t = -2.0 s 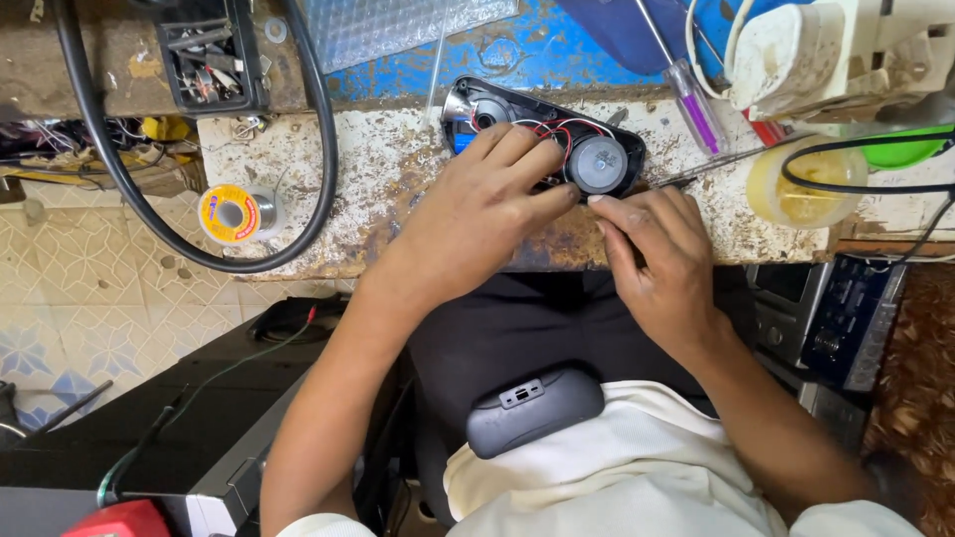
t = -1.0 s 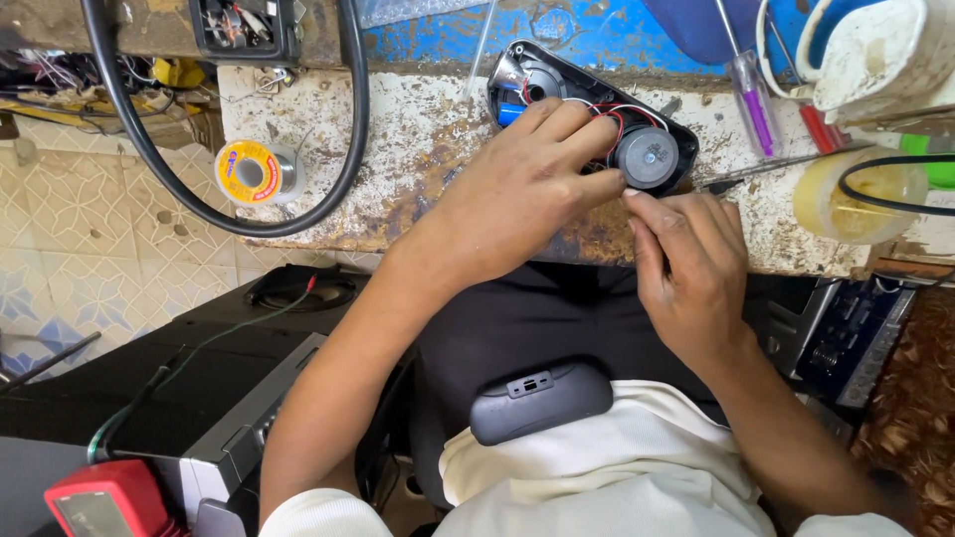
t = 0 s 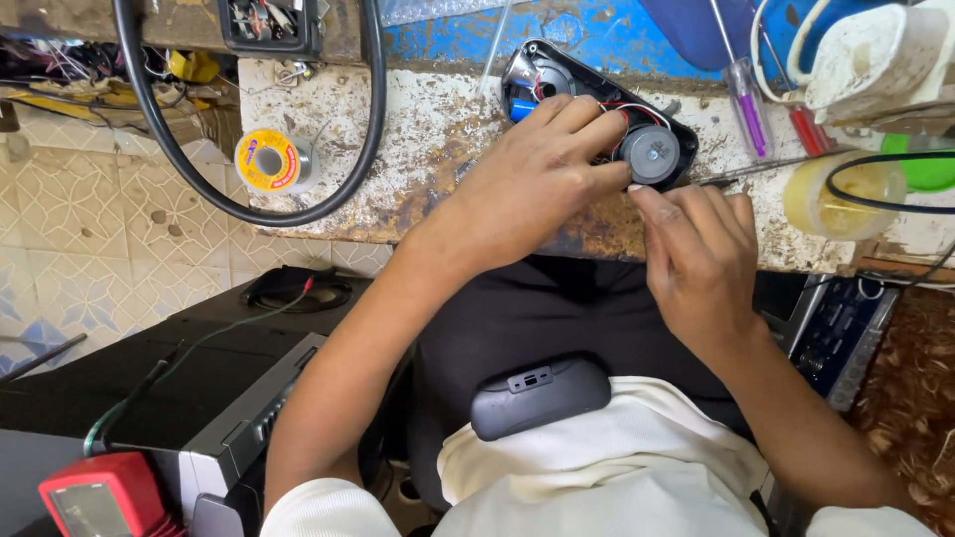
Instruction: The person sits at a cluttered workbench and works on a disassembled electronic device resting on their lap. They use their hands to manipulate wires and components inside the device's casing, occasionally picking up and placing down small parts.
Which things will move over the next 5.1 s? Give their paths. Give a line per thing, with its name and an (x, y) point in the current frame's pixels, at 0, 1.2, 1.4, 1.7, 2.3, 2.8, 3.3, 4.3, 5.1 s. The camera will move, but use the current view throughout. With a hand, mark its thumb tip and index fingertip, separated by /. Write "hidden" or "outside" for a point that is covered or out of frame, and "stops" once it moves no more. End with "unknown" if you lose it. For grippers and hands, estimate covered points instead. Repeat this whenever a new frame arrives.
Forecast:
left hand: (601, 182)/(597, 186) (618, 199)/(617, 196) (615, 197)/(618, 196) (619, 196)/(617, 196) (621, 195)/(616, 198) (616, 194)/(614, 195) (616, 194)/(615, 196) (629, 203)/(647, 191) (624, 204)/(649, 191)
right hand: (653, 206)/(633, 193) (668, 204)/(665, 195) (670, 200)/(670, 193) (678, 194)/(675, 193) (661, 194)/(663, 193) (672, 190)/(670, 193) (664, 196)/(664, 194) (680, 212)/(702, 190) (704, 186)/(714, 179)

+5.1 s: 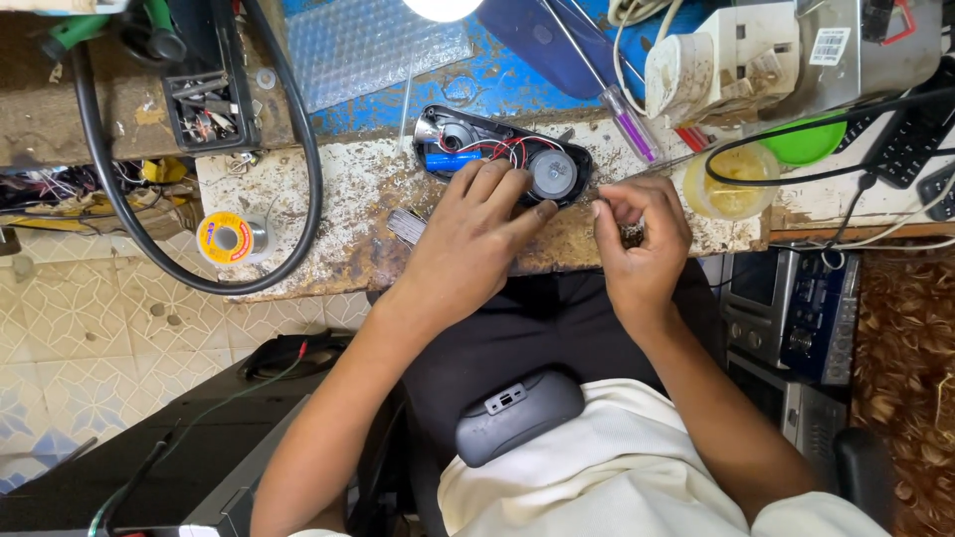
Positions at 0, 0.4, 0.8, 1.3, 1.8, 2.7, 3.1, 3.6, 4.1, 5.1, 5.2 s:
open black speaker casing with blue battery and wires: (503, 157) (501, 160) (503, 161) (500, 160) (500, 159) (501, 159) (499, 163) (498, 168) (492, 165) (489, 173) (490, 173)
left hand: (532, 222)/(552, 208) (527, 221)/(549, 205) (526, 218)/(548, 206) (525, 218)/(547, 205) (525, 218)/(546, 206) (529, 220)/(546, 207) (550, 250)/(568, 226) (516, 260)/(530, 233) (521, 246)/(530, 211) (524, 241)/(536, 193) (523, 240)/(535, 192)
right hand: (601, 195)/(605, 188) (591, 202)/(598, 199) (589, 202)/(595, 205) (570, 208)/(567, 195) (574, 200)/(567, 194) (577, 208)/(585, 202) (571, 200)/(578, 196) (553, 201)/(551, 201) (549, 203)/(548, 204) (556, 198)/(556, 195) (555, 198)/(555, 197)

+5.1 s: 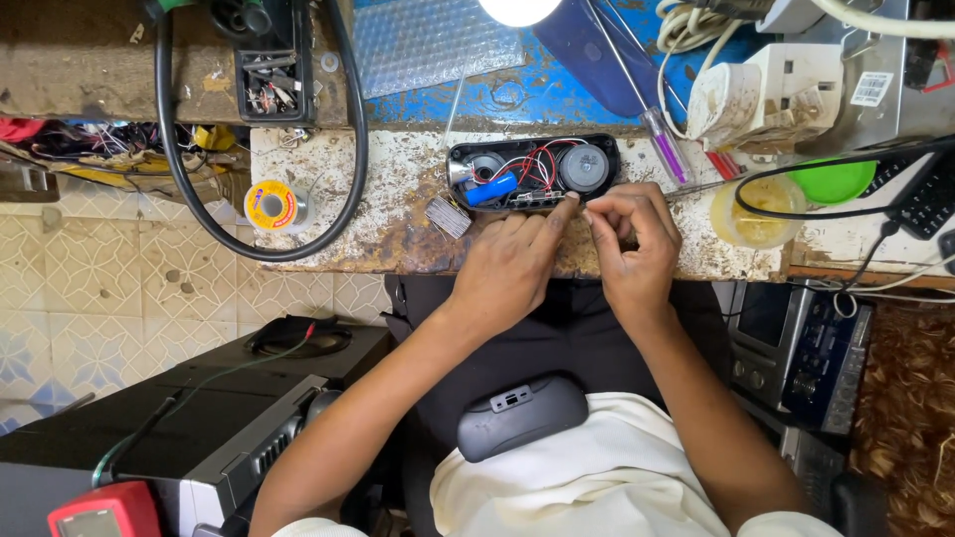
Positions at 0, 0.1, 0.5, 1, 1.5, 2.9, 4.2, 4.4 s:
left hand: (554, 242)/(573, 197) (553, 242)/(572, 197) (553, 242)/(571, 197) (551, 244)/(572, 197) (552, 243)/(577, 199) (564, 244)/(591, 201) (567, 237)/(593, 195) (558, 236)/(578, 202)
right hand: (591, 205)/(592, 201) (590, 205)/(591, 203) (590, 204)/(593, 195) (591, 199)/(592, 192) (592, 201)/(587, 194) (609, 198)/(615, 196) (602, 194)/(604, 186) (602, 192)/(597, 187)

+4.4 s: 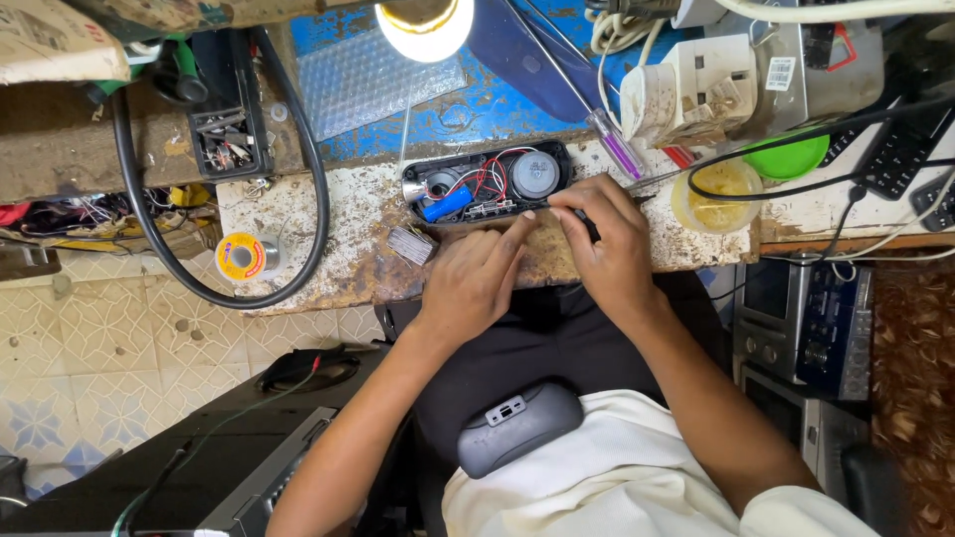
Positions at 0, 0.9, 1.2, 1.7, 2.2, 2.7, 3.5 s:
black cable with plug: (586, 224) (584, 226) (589, 222) (586, 230) (587, 243) (592, 243) (583, 225)
right hand: (556, 200)/(549, 197) (560, 202)/(550, 201) (565, 198)/(565, 197) (562, 202)/(561, 204) (557, 211)/(557, 206) (564, 210)/(562, 205) (601, 234)/(591, 229)

